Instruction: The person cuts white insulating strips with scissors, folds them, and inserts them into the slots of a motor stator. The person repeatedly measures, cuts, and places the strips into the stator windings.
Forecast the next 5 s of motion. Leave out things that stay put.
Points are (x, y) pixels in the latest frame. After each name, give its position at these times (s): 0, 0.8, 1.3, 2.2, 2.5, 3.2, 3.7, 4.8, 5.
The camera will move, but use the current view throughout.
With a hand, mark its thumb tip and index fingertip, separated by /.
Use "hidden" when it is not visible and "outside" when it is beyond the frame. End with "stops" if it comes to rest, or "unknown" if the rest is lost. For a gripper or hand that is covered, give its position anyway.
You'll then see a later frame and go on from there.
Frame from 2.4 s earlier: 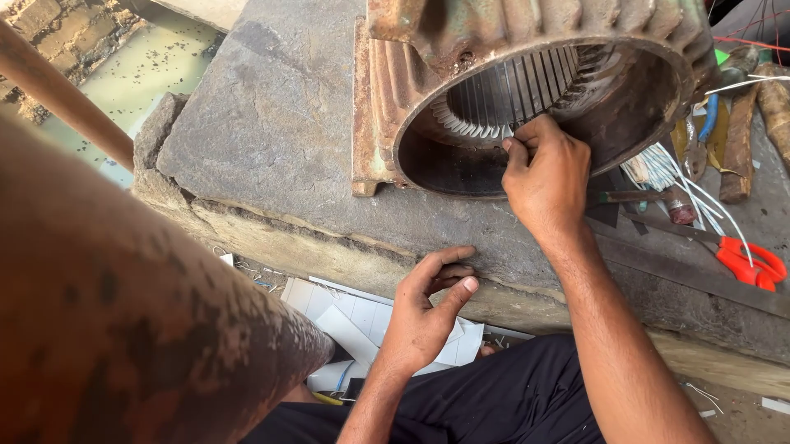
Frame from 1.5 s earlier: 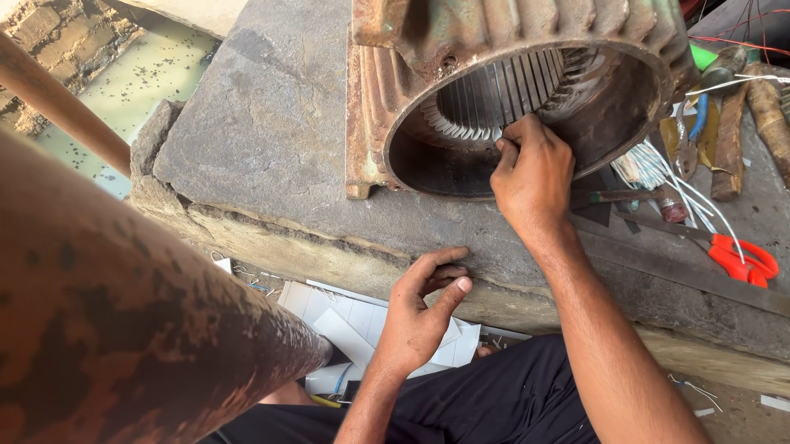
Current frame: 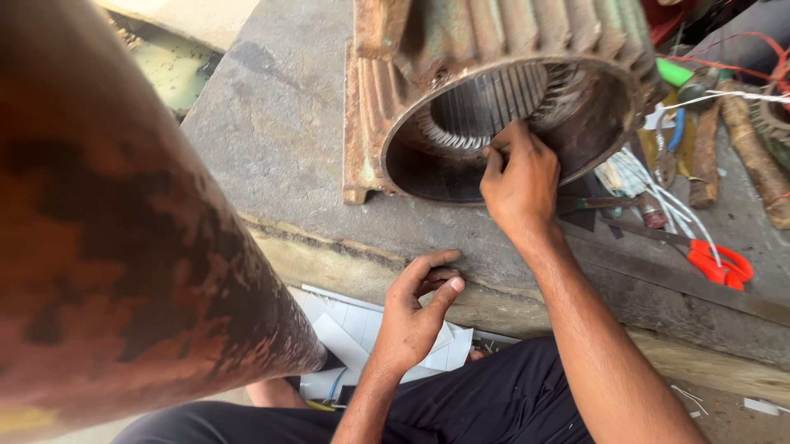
flat white insulating strip: hidden hidden hidden hidden hidden (417, 336) (409, 369) (495, 323) (496, 327)
left hand: (462, 282)/(459, 255) (461, 279)/(459, 250) (462, 279)/(458, 251) (464, 291)/(463, 267) (430, 336)/(428, 325) (403, 335)/(395, 329) (418, 342)/(412, 338) (514, 381)/(480, 301) (509, 380)/(444, 286)
right hand: (493, 148)/(497, 145) (483, 100)/(494, 104) (486, 84)/(475, 58) (503, 234)/(491, 194) (537, 298)/(530, 269) (527, 325)/(515, 302) (456, 346)/(451, 322) (533, 395)/(520, 381) (529, 398)/(517, 378)

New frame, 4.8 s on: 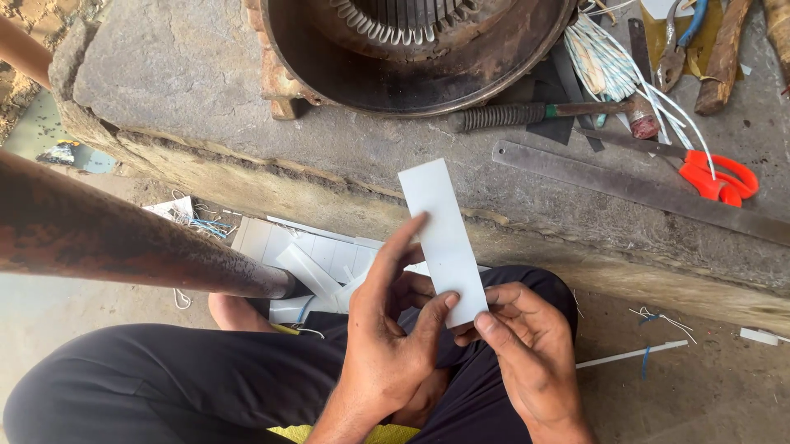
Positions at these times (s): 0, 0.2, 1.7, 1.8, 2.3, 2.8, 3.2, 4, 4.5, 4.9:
orange-handled scissors: (700, 168) (700, 168) (700, 168) (700, 168) (700, 168) (700, 168) (700, 168) hidden hidden (499, 410)
flat white insulating strip: (443, 242) (444, 246) (448, 290) (449, 292) (436, 278) (421, 292) (423, 298) (399, 334) (417, 313) (417, 314)
steel ruler: (654, 195) (654, 195) (654, 195) (654, 195) (654, 195) (654, 195) (654, 195) (654, 195) (615, 324) (624, 328)
left hand: (452, 299)/(417, 217) (446, 299)/(377, 202) (434, 264)/(433, 230) (437, 267)/(436, 235) (424, 256)/(420, 231) (466, 314)/(465, 284) (431, 264)/(459, 266) (421, 288)/(454, 293) (446, 331)/(427, 284) (454, 352)/(434, 265)
right hand: (485, 316)/(474, 303) (482, 319)/(473, 300) (464, 264)/(458, 243) (467, 266)/(460, 247) (473, 325)/(459, 321) (478, 329)/(475, 328) (471, 358)/(473, 353) unknown

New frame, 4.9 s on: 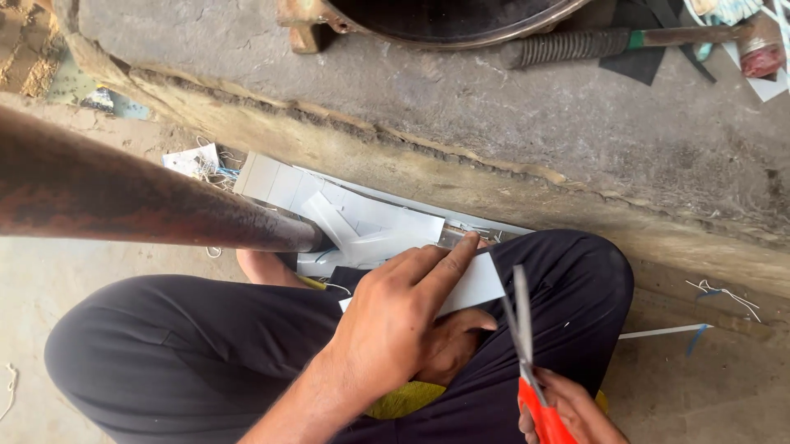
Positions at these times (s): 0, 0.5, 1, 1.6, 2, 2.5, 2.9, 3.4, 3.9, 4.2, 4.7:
orange-handled scissors: (530, 380) (522, 377) (521, 375) (506, 368) (499, 367) (490, 354) stops
flat white insulating strip: (451, 286) (443, 284) (430, 284) (415, 275) (406, 254) (394, 261) (396, 259) (398, 261) stops
left hand: (489, 329)/(473, 233) (469, 326)/(456, 233) (469, 324)/(453, 230) (477, 350)/(461, 301) (460, 269)/(461, 270) (459, 262)/(454, 251) (462, 261)/(461, 246) (463, 261)/(458, 248) (464, 261)/(460, 249) (463, 262)/(463, 248) (471, 265)/(467, 248)
right hand: (556, 395)/(536, 364) (544, 418)/(522, 362) (534, 423)/(522, 360) (511, 419)/(511, 355) (503, 421)/(503, 354) (492, 411)/(496, 344) (485, 402)/(495, 336) (485, 401)/(495, 334) (482, 401)/(494, 335) (482, 399)/(495, 332) (483, 398)/(495, 328)

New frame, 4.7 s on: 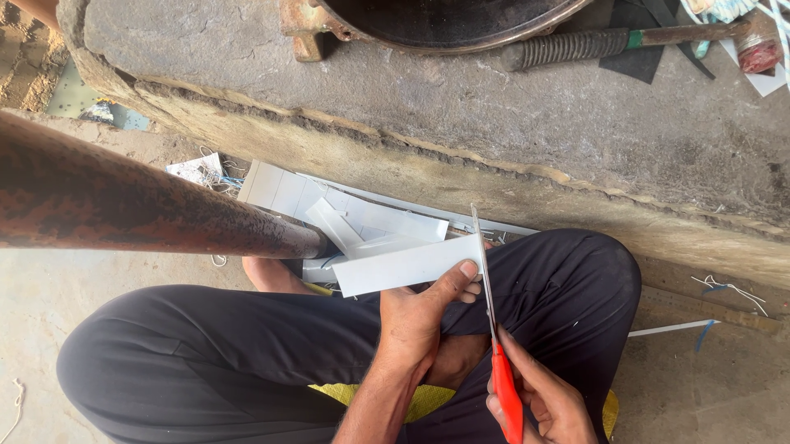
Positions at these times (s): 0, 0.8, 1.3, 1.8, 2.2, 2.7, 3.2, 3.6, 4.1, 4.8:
orange-handled scissors: (497, 349) (493, 342) (500, 338) (495, 344) (496, 344) (750, 258) outside outside outside hidden
flat white insulating strip: (407, 265) (412, 267) (407, 266) (407, 264) (411, 263) (408, 265) (420, 278) (433, 281) (488, 317) (498, 347)
left hand: (476, 265)/(471, 249) (474, 276)/(473, 258) (467, 268)/(461, 254) (471, 263)/(467, 250) (473, 263)/(466, 252) (469, 267)/(467, 259) (485, 281)/(476, 262) (499, 298)/(490, 282) (492, 290)/(481, 262) (495, 282)/(493, 272)
right hand: (490, 398)/(500, 327) (488, 393)/(497, 323) (505, 389)/(508, 321) (500, 397)/(503, 328) (502, 398)/(505, 326) (723, 311)/(750, 267) (766, 209)/(772, 179) (512, 259)/(506, 249) (526, 271)/(516, 240) (518, 286)/(515, 277)

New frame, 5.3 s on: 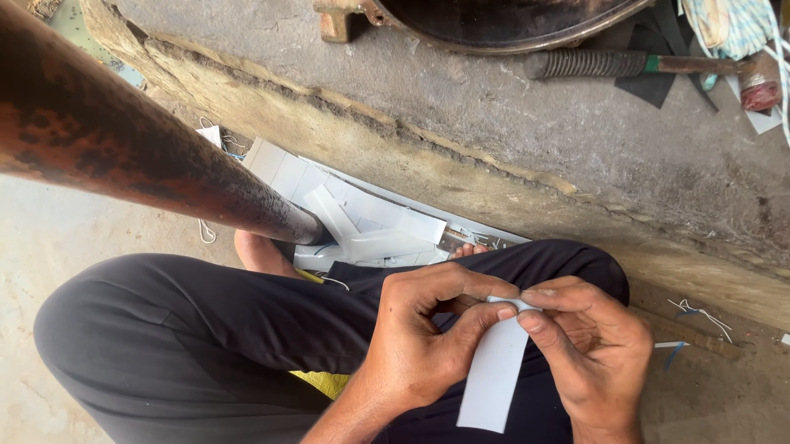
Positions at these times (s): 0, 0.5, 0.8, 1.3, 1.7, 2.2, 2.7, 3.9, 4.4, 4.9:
flat white insulating strip: (494, 364) (494, 374) (498, 372) (506, 375) (503, 360) (497, 371) (510, 351) (469, 311) (511, 293) (444, 278)
left hand: (506, 308)/(509, 293) (515, 322)/(523, 309) (522, 327)/(525, 301) (523, 316)/(531, 308) (515, 310)/(523, 303) (515, 313)/(526, 307) (515, 317)/(527, 303) (470, 281)/(471, 276) (442, 298)/(436, 273) (448, 287)/(443, 273)
right hand: (526, 313)/(532, 295) (538, 322)/(548, 313) (549, 316)/(559, 313) (554, 315)/(562, 312) (551, 332)/(560, 311) (547, 331)/(554, 318) (546, 330)/(555, 321) (482, 318)/(490, 298) (524, 288)/(531, 281) (469, 274)/(457, 269)

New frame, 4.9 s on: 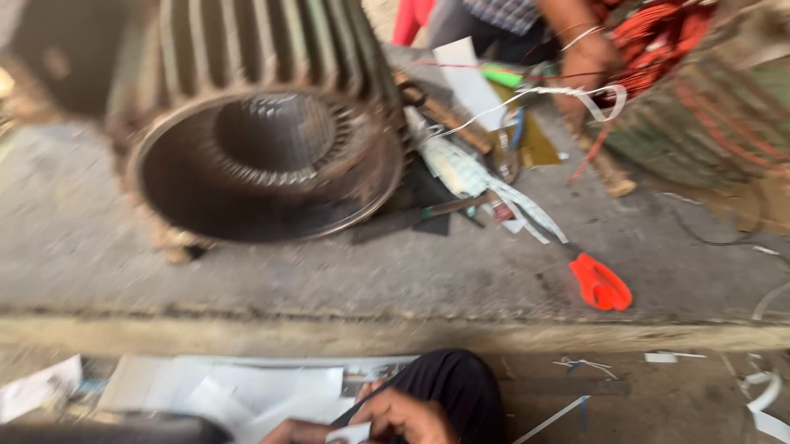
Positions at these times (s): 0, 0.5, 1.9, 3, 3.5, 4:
flat white insulating strip: (349, 434) hidden outside hidden hidden outside
right hand: (370, 420)/(361, 418) (376, 432)/(380, 432) (418, 442)/(423, 424) unknown

